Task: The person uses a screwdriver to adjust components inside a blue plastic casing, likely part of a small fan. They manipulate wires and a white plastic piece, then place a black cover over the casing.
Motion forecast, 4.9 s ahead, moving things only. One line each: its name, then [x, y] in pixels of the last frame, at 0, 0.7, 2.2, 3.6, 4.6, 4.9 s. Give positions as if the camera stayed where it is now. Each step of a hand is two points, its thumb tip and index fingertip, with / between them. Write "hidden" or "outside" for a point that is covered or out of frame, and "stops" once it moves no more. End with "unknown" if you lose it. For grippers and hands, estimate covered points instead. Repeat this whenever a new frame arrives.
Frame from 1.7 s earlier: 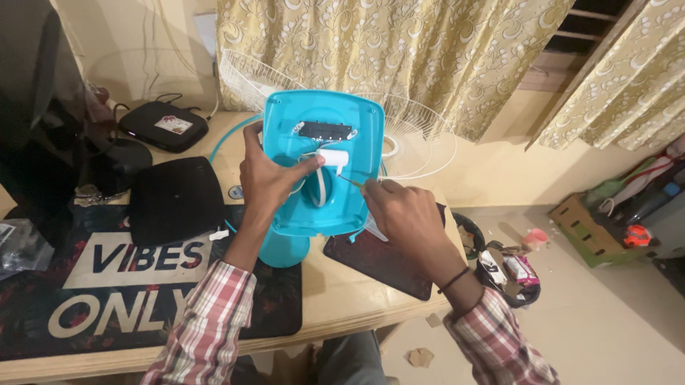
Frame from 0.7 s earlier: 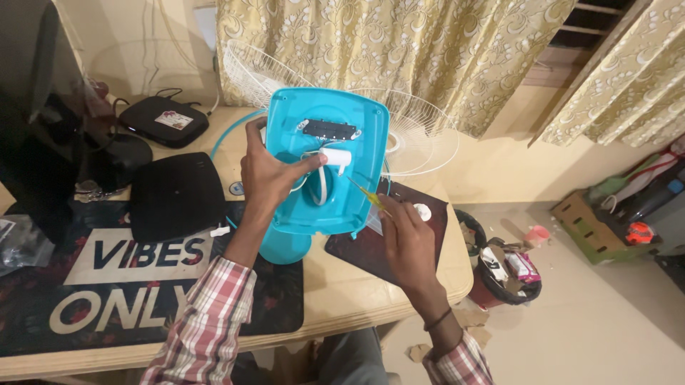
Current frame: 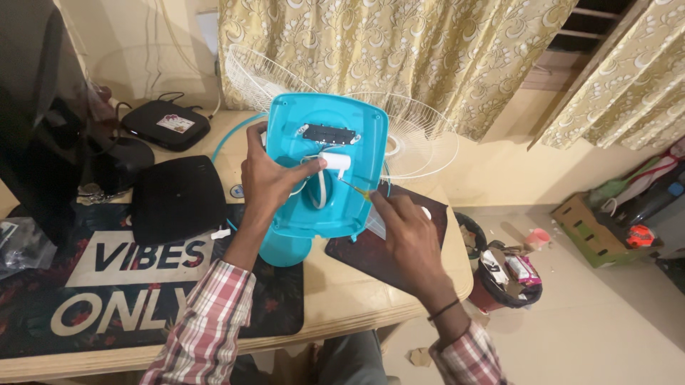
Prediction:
small fan with blue plastic base casing: [324, 166] [322, 165] [321, 161] [310, 166] stops
yellow-handled screwdriver: [365, 195] [365, 196] [361, 194] [349, 200] [346, 201] [351, 198]
left hand: [323, 163]/[273, 127] [323, 162]/[272, 129] [319, 160]/[267, 126] [277, 150]/[273, 148] stops
right hand: [389, 221]/[374, 191] [375, 199]/[375, 205] [379, 215]/[370, 190] [363, 221]/[362, 199] [360, 221]/[357, 202] [367, 221]/[364, 200]

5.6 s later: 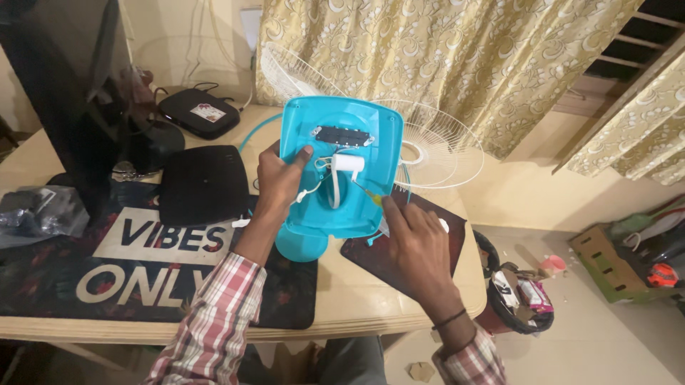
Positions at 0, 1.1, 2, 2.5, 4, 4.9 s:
small fan with blue plastic base casing: [338, 168] [341, 161] [342, 158] [347, 166] [335, 214] [332, 218]
left hand: [310, 149]/[307, 144] [314, 143]/[312, 134] [317, 144]/[313, 136] [322, 150]/[317, 141] [309, 200]/[302, 192] [200, 196]/[154, 185]
right hand: [393, 223]/[385, 197] [393, 213]/[396, 194] [386, 203]/[392, 199] [389, 196]/[395, 211] [382, 248]/[382, 240] [370, 252]/[376, 241]

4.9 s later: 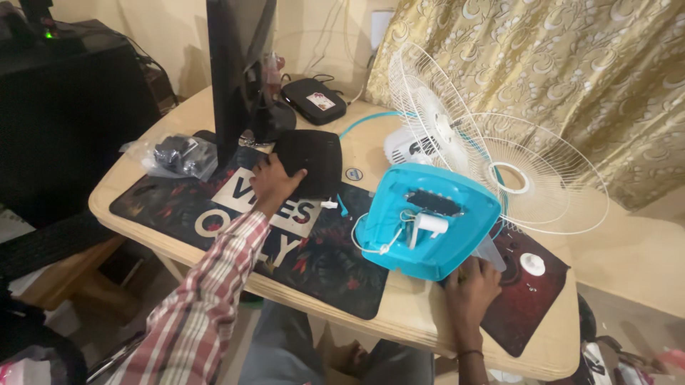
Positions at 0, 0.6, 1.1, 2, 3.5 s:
black plastic vented cover: [307, 164] [312, 168] [299, 171] [454, 240] [448, 178]
left hand: [306, 173]/[273, 156] [299, 166]/[278, 156] [271, 191]/[255, 178] [378, 245]/[375, 222] [387, 261]/[381, 260]
right hand: [455, 269]/[464, 260] [462, 266]/[466, 258] [494, 274]/[502, 259] [484, 264]/[489, 247] [479, 212]/[482, 208]

